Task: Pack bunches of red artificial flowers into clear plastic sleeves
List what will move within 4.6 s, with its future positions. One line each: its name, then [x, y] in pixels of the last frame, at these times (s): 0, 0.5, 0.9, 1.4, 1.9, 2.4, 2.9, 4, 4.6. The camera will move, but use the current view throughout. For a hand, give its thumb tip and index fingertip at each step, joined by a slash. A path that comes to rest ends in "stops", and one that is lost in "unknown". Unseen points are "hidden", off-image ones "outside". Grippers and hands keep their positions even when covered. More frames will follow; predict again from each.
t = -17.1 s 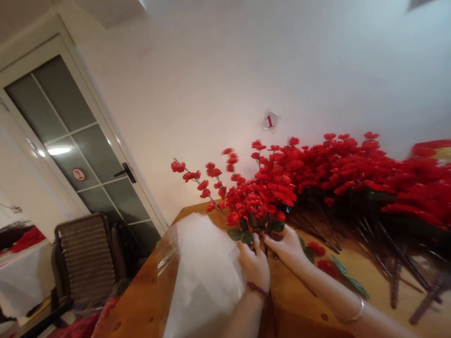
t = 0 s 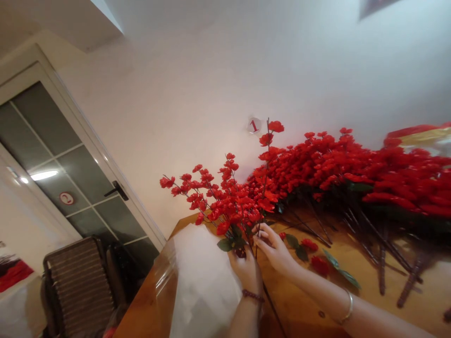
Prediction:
red artificial flower bunch: [235, 207] [234, 208] [234, 208] [233, 208] [232, 207] [199, 222] [210, 231] [211, 236] [211, 236]
red artificial flower bunch: hidden hidden hidden hidden hidden [249, 216] [245, 208] [238, 200] [235, 197]
left hand: [244, 241]/[238, 239] [243, 241]/[238, 239] [244, 241]/[238, 238] [244, 240]/[238, 238] [245, 241]/[241, 239] [224, 235]/[220, 243] [225, 240]/[215, 238] [255, 232]/[255, 236] [252, 235]/[250, 238]
right hand: [253, 236]/[253, 234] [252, 235]/[253, 233] [253, 236]/[254, 234] [252, 236]/[254, 233] [252, 236]/[253, 230] [271, 239]/[267, 234] [268, 235]/[273, 235] [261, 236]/[259, 241] [261, 236]/[260, 240]

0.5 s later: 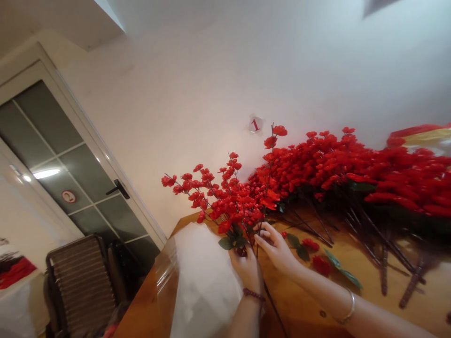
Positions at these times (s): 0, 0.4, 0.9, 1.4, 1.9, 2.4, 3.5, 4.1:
red artificial flower bunch: [236, 207] [236, 207] [235, 207] [234, 206] [200, 220] [212, 230] [212, 234] [212, 234]
red artificial flower bunch: hidden hidden hidden hidden [251, 215] [246, 207] [239, 199] [236, 196]
left hand: [245, 240]/[240, 238] [245, 240]/[239, 237] [245, 239]/[239, 237] [247, 240]/[242, 238] [225, 234]/[221, 241] [226, 239]/[216, 237] [256, 231]/[256, 235] [253, 234]/[251, 238]
right hand: [254, 234]/[255, 232] [254, 235]/[255, 233] [254, 235]/[255, 232] [254, 235]/[254, 230] [273, 239]/[269, 233] [270, 235]/[274, 235] [262, 235]/[261, 241] [262, 235]/[261, 240]

